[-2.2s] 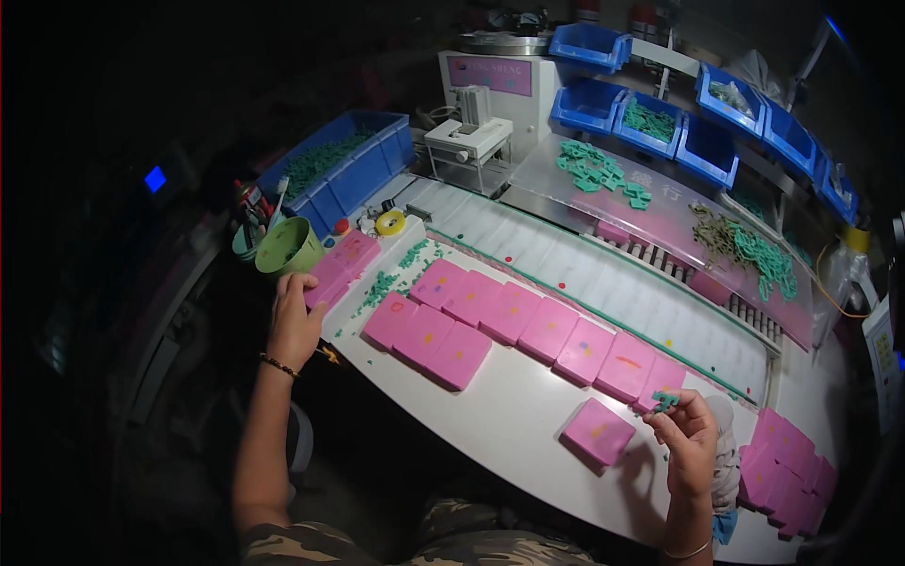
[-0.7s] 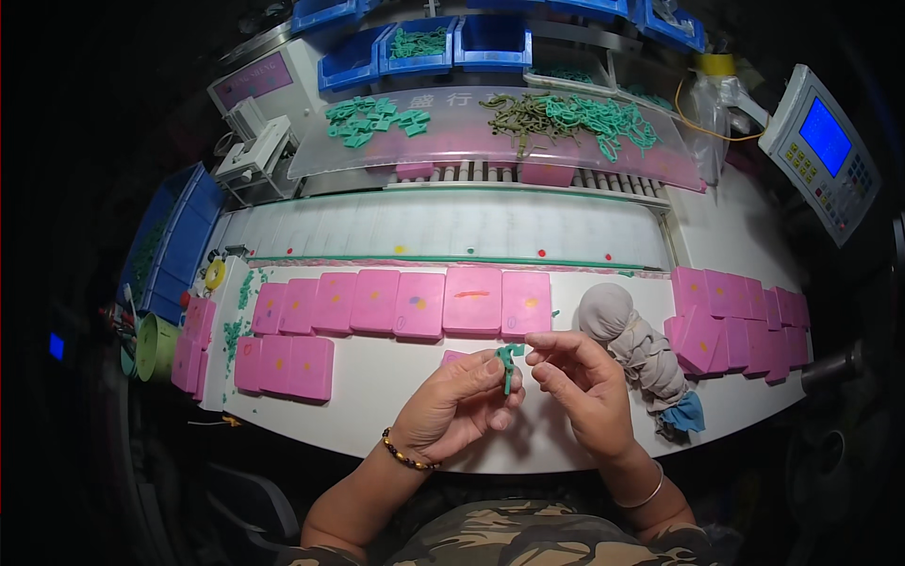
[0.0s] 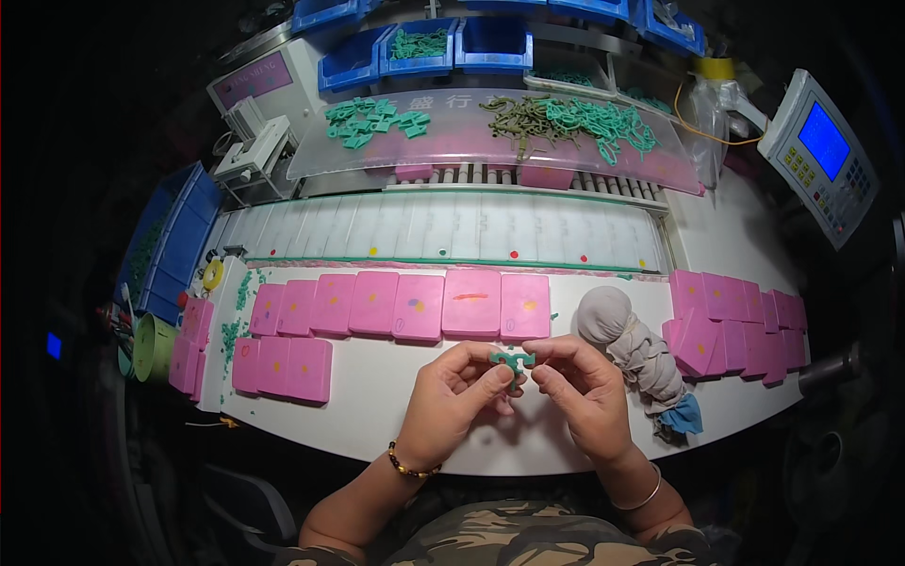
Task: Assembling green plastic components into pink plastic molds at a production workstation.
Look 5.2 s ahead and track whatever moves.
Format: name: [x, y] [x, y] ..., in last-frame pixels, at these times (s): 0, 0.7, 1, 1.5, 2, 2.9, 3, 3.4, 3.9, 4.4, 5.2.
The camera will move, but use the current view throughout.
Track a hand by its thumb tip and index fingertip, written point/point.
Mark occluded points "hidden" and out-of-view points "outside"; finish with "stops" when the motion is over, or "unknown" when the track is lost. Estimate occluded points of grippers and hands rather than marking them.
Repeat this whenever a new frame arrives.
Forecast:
small green molded piece: [512, 362] [521, 369] [519, 365] [475, 345] hidden hidden hidden hidden hidden hidden hidden
pink rubber mold: [469, 385] [469, 385] [469, 385] [469, 385] [459, 392] [530, 365] [510, 381] [479, 363] [483, 379] [466, 362] [397, 296]
grey cloth powder pouch: [635, 352] [635, 352] [635, 352] [635, 352] [635, 352] [635, 352] [635, 352] [635, 352] [624, 300] [537, 343] [597, 328]
left hand: [504, 371]/[508, 361] [506, 378]/[506, 364] [493, 378]/[497, 363] [448, 355]/[445, 342] [152, 233]/[130, 221] [523, 406]/[536, 307] [517, 403]/[531, 316] [443, 280]/[520, 307] [459, 298]/[524, 323] [432, 286]/[493, 297] [337, 273]/[423, 262]
right hand: [538, 376]/[528, 349] [529, 378]/[526, 359] [533, 383]/[535, 362] [494, 424]/[502, 348] [492, 423]/[478, 357] [545, 366]/[510, 371] [534, 387]/[498, 391] [518, 416]/[526, 408] [630, 352]/[629, 269] [575, 371]/[571, 310] [624, 359]/[607, 299]

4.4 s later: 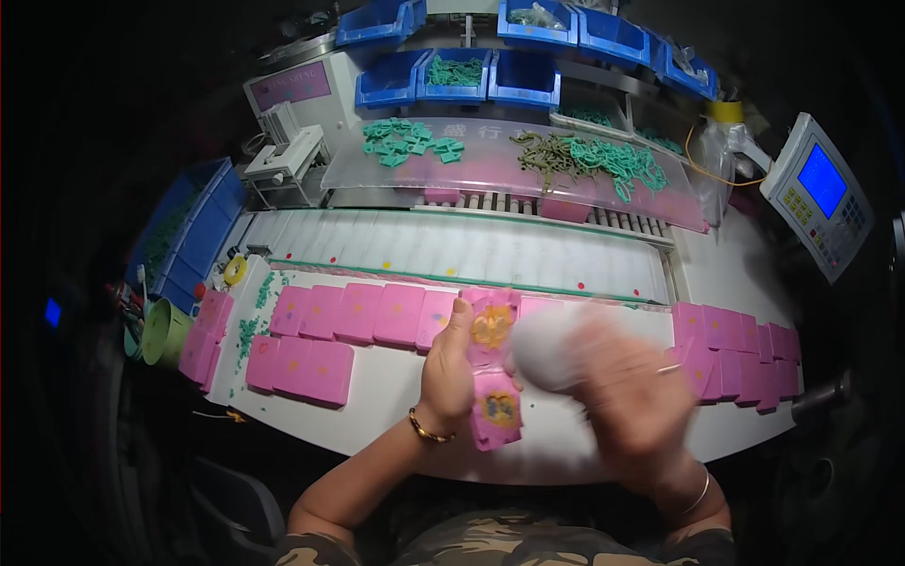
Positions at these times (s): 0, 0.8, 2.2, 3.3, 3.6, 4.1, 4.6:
pink rubber mold: [492, 369] [436, 305] [393, 220] [311, 222] stops
grey cloth powder pouch: [559, 354] [605, 348] [641, 366] stops
pink rubber mold: [330, 372] [330, 372] [330, 372] [506, 409] [523, 424] [479, 381] [498, 414]
small green molded piece: hidden hidden hidden hidden [525, 420] [479, 353] [489, 386]
left hand: [460, 300]/[513, 315] [373, 280]/[452, 278] [412, 234]/[384, 215] [506, 450]/[490, 410] [516, 459]/[502, 399] [435, 328]/[481, 334] [467, 342]/[498, 348]
right hand: [588, 382]/[590, 325] [627, 378]/[615, 322] [520, 401]/[521, 363] [500, 436]/[511, 365] [534, 457]/[521, 371] [474, 467]/[480, 425] [507, 398]/[510, 360]

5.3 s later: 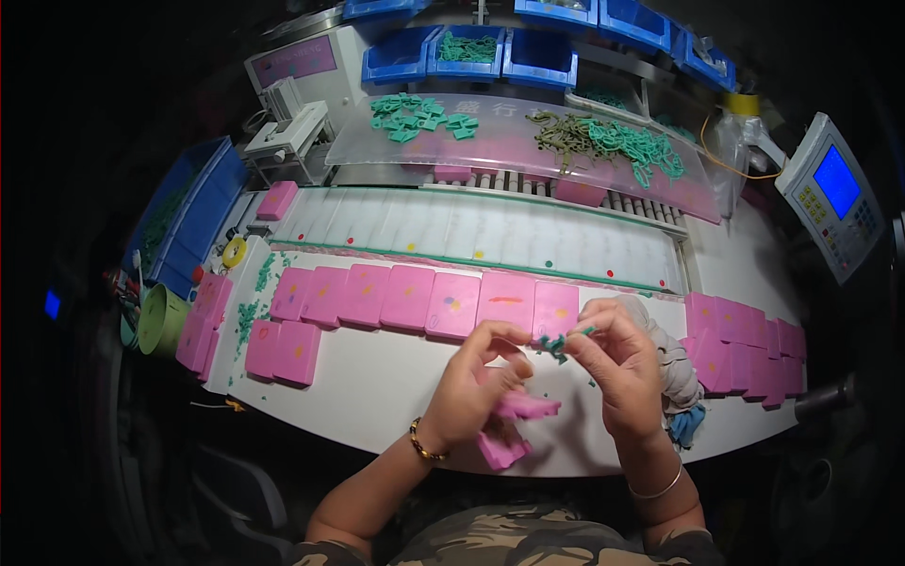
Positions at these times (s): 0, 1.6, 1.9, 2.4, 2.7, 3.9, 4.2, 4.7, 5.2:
pink rubber mold: [512, 424] [547, 391] [530, 387] [537, 439] [533, 438] [526, 429] [392, 363] [409, 306] [563, 354]
small green molded piece: [556, 344] [554, 363] [556, 353] [556, 348] [556, 356] [546, 366] [400, 285] hidden hidden
left hand: [508, 344]/[522, 347] [544, 367]/[542, 361] [539, 368]/[537, 351] [550, 394]/[560, 384] [546, 391]/[555, 382] [541, 380]/[541, 379] [401, 298]/[402, 311] [380, 257]/[400, 241] [543, 296]/[584, 328]
right hand: [567, 347]/[575, 337] [572, 362]/[573, 359] [580, 352]/[576, 352] [582, 343]/[573, 345] [581, 348]/[572, 349] [575, 370]/[567, 359] [595, 359]/[599, 360] [588, 374]/[586, 355] [572, 385]/[554, 360]

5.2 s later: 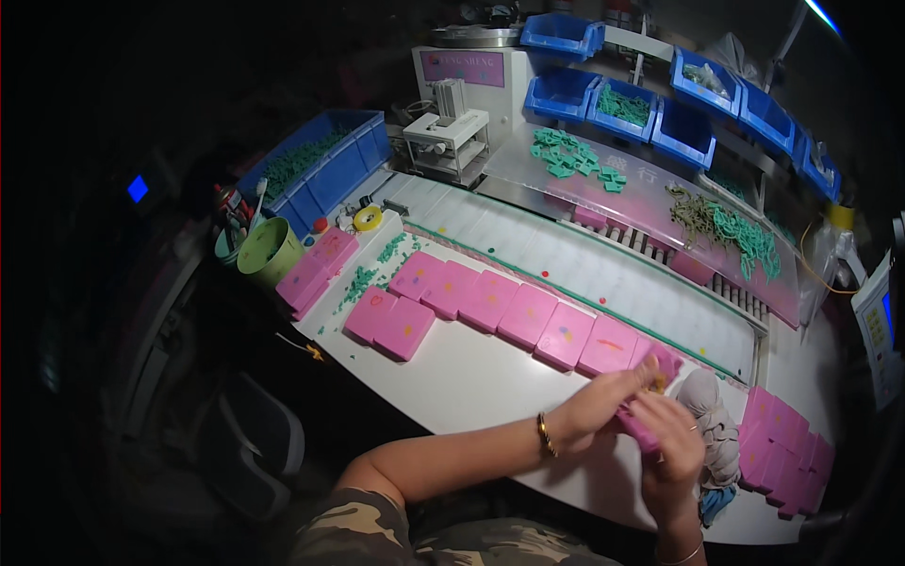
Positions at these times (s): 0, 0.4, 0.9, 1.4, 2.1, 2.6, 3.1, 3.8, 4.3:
grey cloth powder pouch: [711, 432] [711, 432] [740, 371] [659, 377] [704, 385] [714, 394] [742, 401] stops
pink rubber mold: [651, 400] [612, 370] [638, 395] [646, 392] [628, 353] [599, 314] [668, 377] [549, 246] [520, 220]
left hand: [645, 349]/[665, 388] [591, 310]/[634, 340] [606, 332]/[638, 372] [609, 319]/[638, 357] [576, 344]/[597, 296] [543, 272]/[595, 297] [627, 391]/[633, 360] [547, 262]/[529, 234] [640, 350]/[645, 336]
right hand: [642, 432]/[638, 405] [694, 439]/[712, 394] [715, 424]/[740, 380] [658, 436]/[653, 379] [689, 449]/[703, 389] [714, 436]/[716, 388] [641, 407]/[652, 386] [641, 394]/[668, 334] [636, 416]/[687, 333]

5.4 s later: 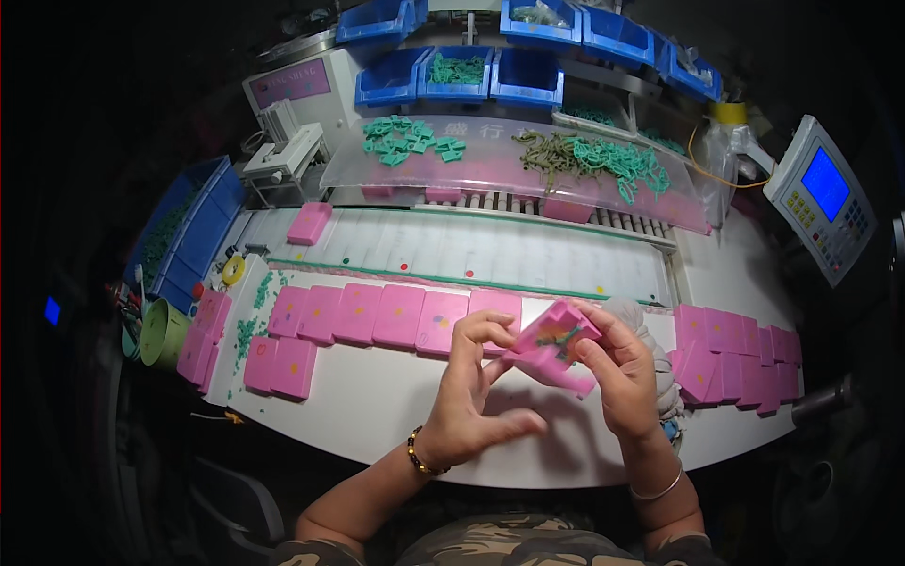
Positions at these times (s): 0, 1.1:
pink rubber mold: [554, 348] [506, 398]
small green molded piece: [560, 341] [505, 379]
left hand: [548, 420]/[513, 343] [478, 336]/[508, 336]
right hand: [578, 344]/[573, 301] [524, 386]/[526, 373]

